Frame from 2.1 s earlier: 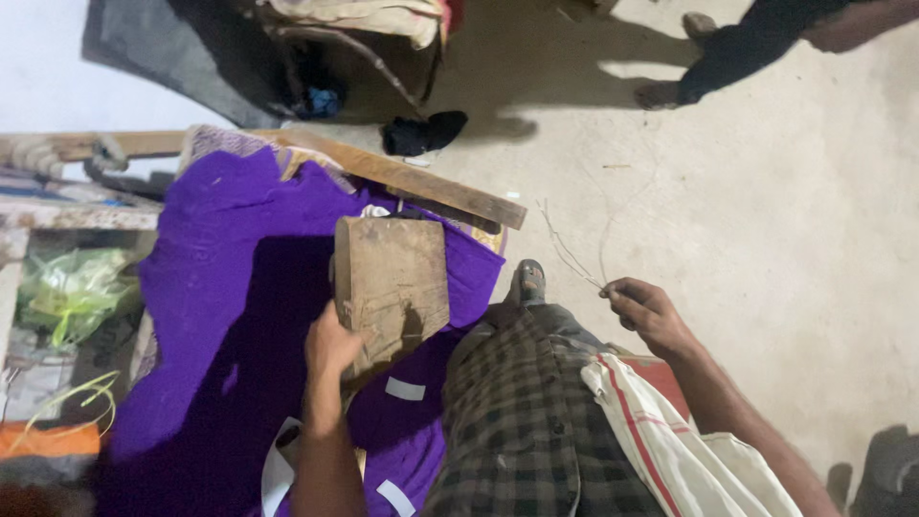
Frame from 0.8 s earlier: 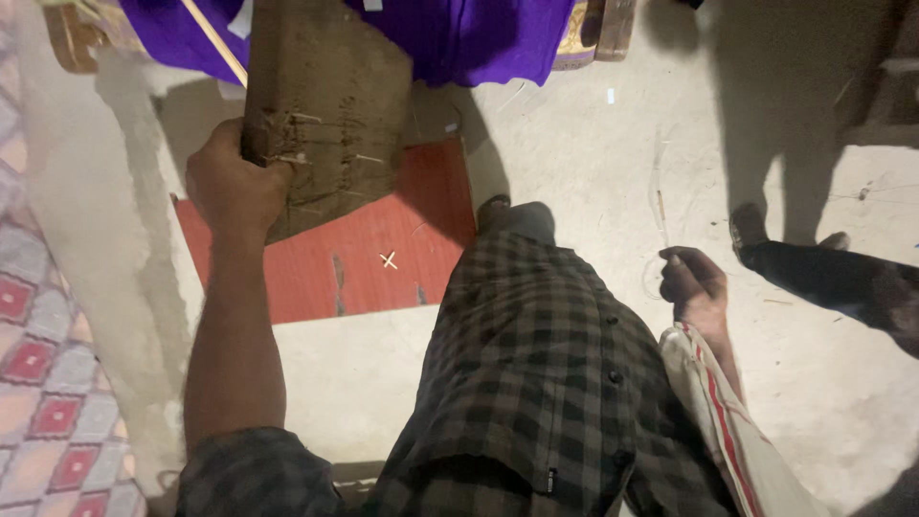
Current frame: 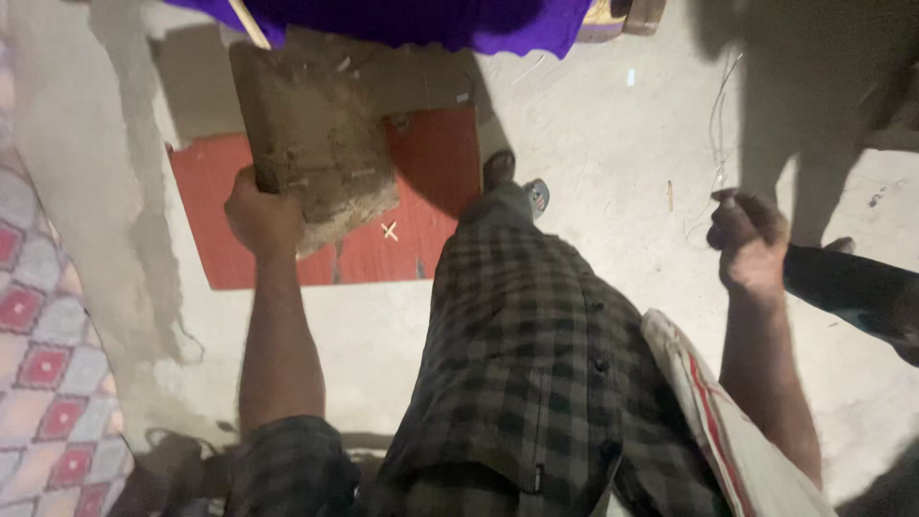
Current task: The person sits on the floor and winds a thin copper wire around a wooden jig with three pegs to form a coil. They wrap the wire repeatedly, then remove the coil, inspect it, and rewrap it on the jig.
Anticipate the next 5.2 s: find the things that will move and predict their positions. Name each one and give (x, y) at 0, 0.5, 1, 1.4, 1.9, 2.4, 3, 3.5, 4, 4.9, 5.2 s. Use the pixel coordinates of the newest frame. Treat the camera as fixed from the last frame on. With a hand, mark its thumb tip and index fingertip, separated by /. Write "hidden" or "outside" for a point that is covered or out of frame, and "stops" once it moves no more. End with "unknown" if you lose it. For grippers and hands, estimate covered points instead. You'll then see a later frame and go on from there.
wooden jig block with nail pegs: (316, 141) (312, 155) (325, 202) (341, 161) (324, 78) outside outside outside outside outside outside
thin copper wire: (719, 165) (709, 202) (688, 213) (622, 205) (641, 103) (635, 44) (586, 43) (555, 31) (536, 14) outside outside
left hand: (289, 190)/(269, 171) (290, 207)/(261, 188) (300, 247)/(270, 227) (319, 204)/(291, 175) (304, 127)/(275, 98) (238, 18)/outside outside outside outside outside outside
right hand: (725, 207)/(716, 205) (713, 227)/(706, 223) (694, 241)/(686, 239) (632, 230)/(626, 227) (652, 141)/(644, 141) (637, 74)/(629, 73) (583, 62)/(575, 65) (551, 50)/(546, 50) (527, 43)/(528, 36) (422, 23)/(421, 13) outside

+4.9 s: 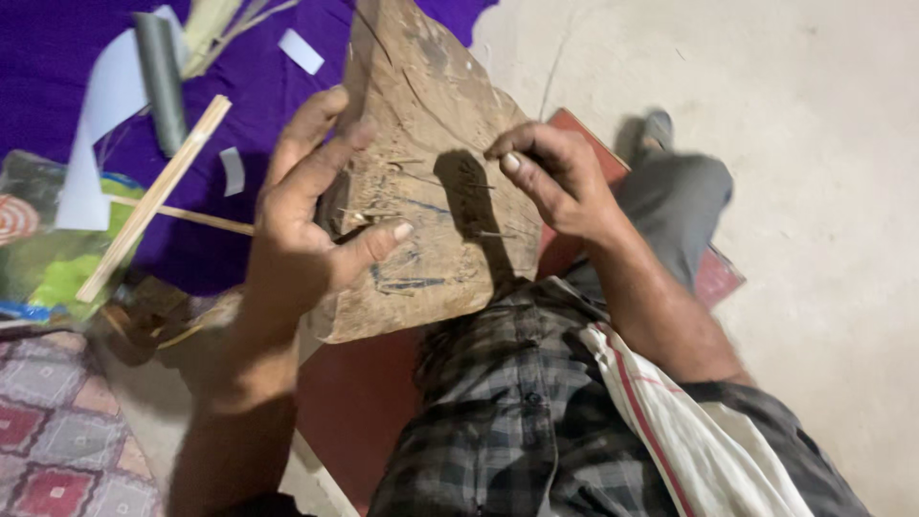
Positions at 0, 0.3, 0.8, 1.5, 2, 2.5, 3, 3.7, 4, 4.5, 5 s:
wooden jig block with nail pegs: (428, 187) (419, 192) (405, 178) (420, 174) (413, 151) (412, 174) (415, 172) (354, 199) (325, 198) (328, 200) (323, 229)
thin copper wire: (477, 151) (415, 156) (407, 172) (422, 159) (425, 169) (441, 151) (431, 154) (360, 205) (376, 192) (375, 181) (359, 199)
left hand: (400, 228)/(357, 131) (354, 186)/(365, 154) (322, 177)/(343, 173) (345, 179)/(358, 180) (296, 178)/(310, 179) (322, 151)/(346, 142) (335, 188)/(349, 188) (269, 273)/(283, 265) (263, 250)/(287, 250) (236, 226)/(264, 234) (224, 252)/(252, 250)
right hand: (506, 160)/(495, 156) (454, 156)/(446, 149) (461, 166)/(451, 158) (456, 156)/(445, 148) (502, 163)/(495, 159) (503, 159)/(494, 153) (473, 140)/(467, 129) (407, 189)/(395, 187) (446, 183)/(439, 176) (445, 177)/(441, 172) (442, 194)/(431, 189)

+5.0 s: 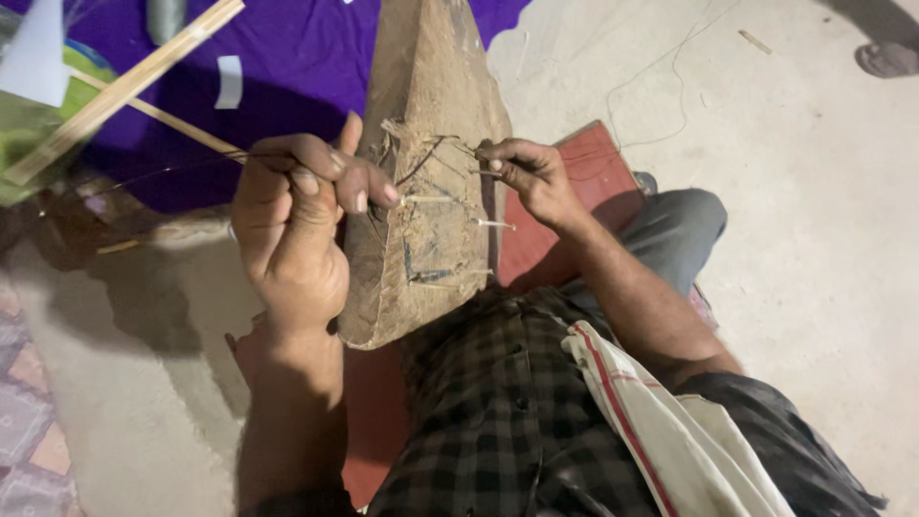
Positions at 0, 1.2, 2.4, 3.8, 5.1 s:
wooden jig block with nail pegs: (424, 180) (403, 217) (417, 227) (397, 203) (415, 213)
thin copper wire: (431, 148) (420, 157) (444, 175) (421, 149) (427, 162)
left hand: (308, 173)/(333, 178) (275, 167)/(298, 181) (369, 151)/(398, 161) (300, 183)/(327, 198) (338, 156)/(362, 163)
right hand: (496, 166)/(487, 158) (488, 225)/(498, 222) (572, 167)/(601, 104) (506, 208)/(498, 206) unknown

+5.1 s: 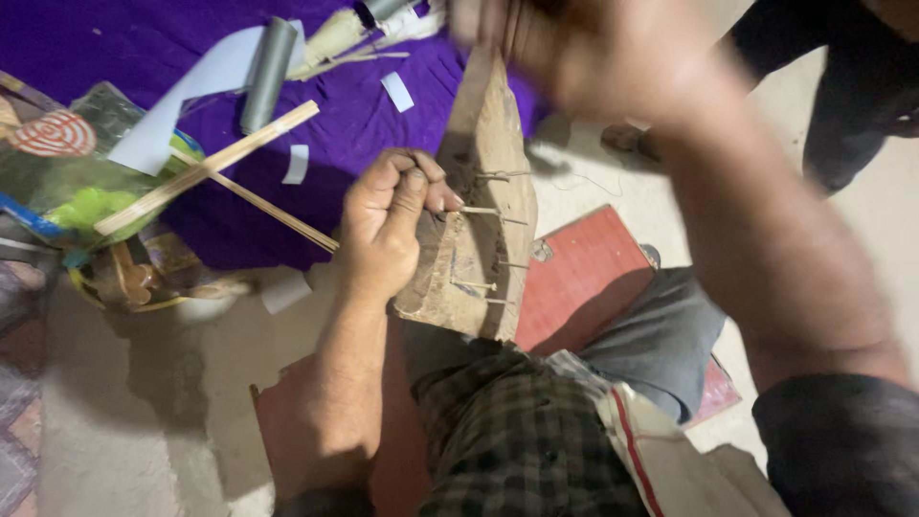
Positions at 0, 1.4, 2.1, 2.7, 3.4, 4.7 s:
wooden jig block with nail pegs: (477, 215) (488, 256) (484, 226) (482, 202) (482, 198) (471, 219)
thin copper wire: (488, 177) (476, 166) (486, 181) (464, 167) (480, 168) (476, 172)
left hand: (424, 172)/(440, 178) (461, 165)/(479, 169) (423, 181)/(439, 183) (393, 173)/(404, 176) (403, 162)/(417, 172) (385, 179)/(395, 190)

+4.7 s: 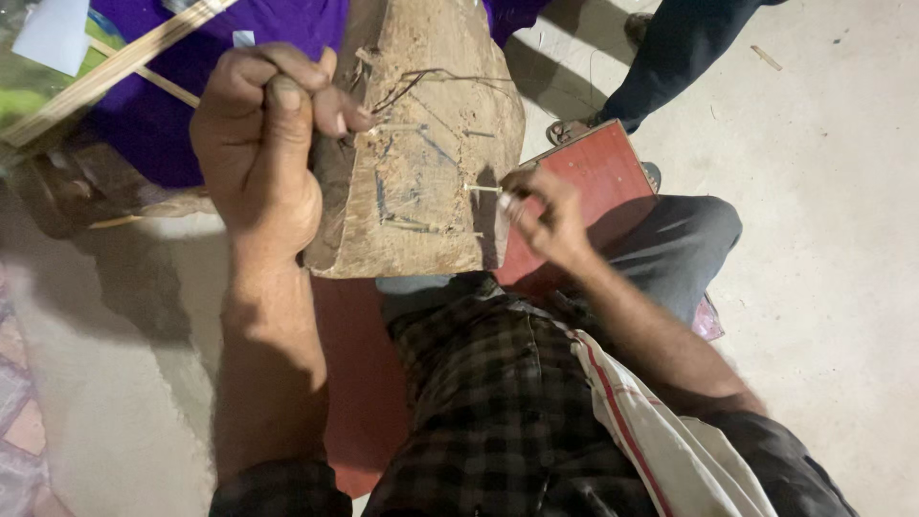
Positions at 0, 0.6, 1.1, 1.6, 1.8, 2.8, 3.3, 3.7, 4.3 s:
wooden jig block with nail pegs: (419, 144) (421, 156) (423, 135) (442, 125) (447, 123) (460, 123) (457, 126) (460, 127) (460, 132)
thin copper wire: (424, 76) (408, 79) (422, 82) (443, 81) (450, 79) (466, 82) stops
left hand: (291, 83)/(312, 100) (280, 79)/(297, 108) (300, 84)/(326, 101) (314, 89)/(334, 96) (317, 78)/(338, 83) (335, 72)/(353, 93) (333, 71)/(350, 90) (329, 77)/(348, 93) (333, 79)/(354, 99)
right hand: (501, 204)/(505, 184) (495, 195)/(504, 186) (516, 178)/(526, 163) (573, 131)/(578, 126) (585, 126)/(589, 124) (566, 148)/(569, 143) (573, 144)/(571, 138) (566, 151)/(564, 147) (605, 134)/(601, 120)

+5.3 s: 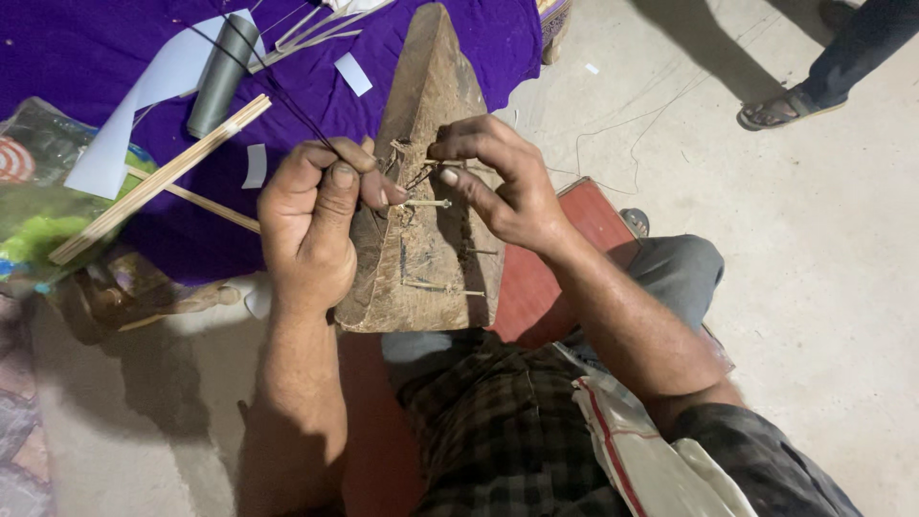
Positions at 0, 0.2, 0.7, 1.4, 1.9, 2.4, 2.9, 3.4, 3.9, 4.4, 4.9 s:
wooden jig block with nail pegs: (428, 194) (422, 194) (424, 192) (429, 197) (447, 190) (444, 200) (455, 201) (465, 208) (462, 204) (471, 205) (442, 216)
thin copper wire: (419, 175) (416, 179) (424, 176) (439, 173) (458, 156) (450, 151) (466, 142) (485, 156) (484, 157) (477, 157) (453, 163)
short pale straw strip: hidden hidden hidden hidden hidden hidden hidden (747, 190) (772, 194) (617, 217) (515, 213)
left hand: (348, 167)/(369, 173) (341, 170)/(361, 169) (355, 173)/(374, 175) (356, 169)/(376, 182) (352, 167)/(367, 181) (378, 140)/(397, 146) (401, 126)/(421, 146) (403, 153)/(419, 166) (387, 164)/(399, 174) (392, 160)/(404, 169) (375, 179)/(387, 200)
right hand: (445, 177)/(442, 156) (446, 175)/(443, 165) (470, 178)/(456, 167) (505, 219)/(498, 196) (814, 112)/(871, 84) (802, 108)/(805, 105) (693, 181)/(689, 176) (727, 198)/(734, 189) (757, 206)/(760, 195) (627, 224)/(629, 218) (529, 218)/(530, 209)

